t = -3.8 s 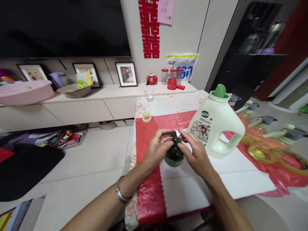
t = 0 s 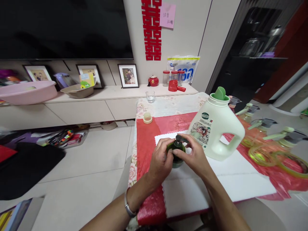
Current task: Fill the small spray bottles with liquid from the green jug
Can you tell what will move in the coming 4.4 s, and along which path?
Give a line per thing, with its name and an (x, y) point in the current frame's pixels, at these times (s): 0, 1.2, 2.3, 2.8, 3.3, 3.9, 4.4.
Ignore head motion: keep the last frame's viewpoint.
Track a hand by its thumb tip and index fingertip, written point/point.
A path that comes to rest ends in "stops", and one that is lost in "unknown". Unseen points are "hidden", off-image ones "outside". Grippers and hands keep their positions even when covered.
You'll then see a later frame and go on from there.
round dark green bottle: (177, 156) (175, 155) (188, 161) (228, 170) (254, 161) (240, 146) (235, 145)
black pump head with tube: (180, 141) (178, 139) (197, 144) (256, 150) (284, 150) (255, 133) (248, 130)
left hand: (170, 150)/(176, 141) (169, 151)/(171, 139) (195, 173)/(185, 147) (214, 185)/(211, 153) (198, 176)/(205, 160) (197, 177)/(203, 162) (197, 179)/(204, 162)
right hand: (175, 148)/(178, 136) (175, 147)/(180, 130) (194, 149)/(200, 154) (242, 154)/(245, 153) (268, 148)/(278, 158) (247, 135)/(250, 141) (245, 137)/(249, 130)

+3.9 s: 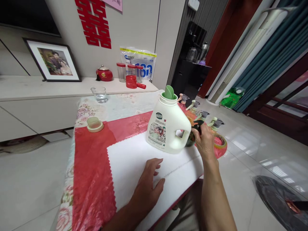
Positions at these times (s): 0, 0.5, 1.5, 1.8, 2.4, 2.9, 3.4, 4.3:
pale green detergent jug: (167, 124) (167, 124) (135, 117) (121, 119) stops
left hand: (159, 180)/(163, 162) (158, 182)/(163, 163) (141, 167)/(149, 159) (143, 167)/(149, 160) (139, 167)/(149, 162) (136, 160)/(139, 148) (131, 165)/(138, 145) (128, 167)/(134, 146)
right hand: (194, 128)/(196, 131) (193, 128)/(195, 122) (152, 120)/(153, 108) (141, 117)/(139, 109) (147, 135)/(146, 128) (155, 155)/(158, 144) (157, 160)/(160, 142) (159, 159)/(159, 142)

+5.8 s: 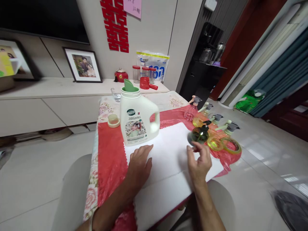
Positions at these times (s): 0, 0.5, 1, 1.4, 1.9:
round dark green bottle: (199, 136) (199, 136) (191, 137) (163, 152) (166, 151)
black pump head with tube: (206, 125) (206, 125) (199, 125) (168, 141) (168, 140)
left hand: (148, 158)/(153, 147) (156, 153)/(162, 146) (159, 155)/(162, 145) (165, 162)/(159, 139) (171, 163)/(160, 138)
right hand: (189, 148)/(192, 143) (192, 136)/(214, 130) (183, 139)/(205, 126) (159, 161)/(173, 135) (167, 152)/(179, 131)

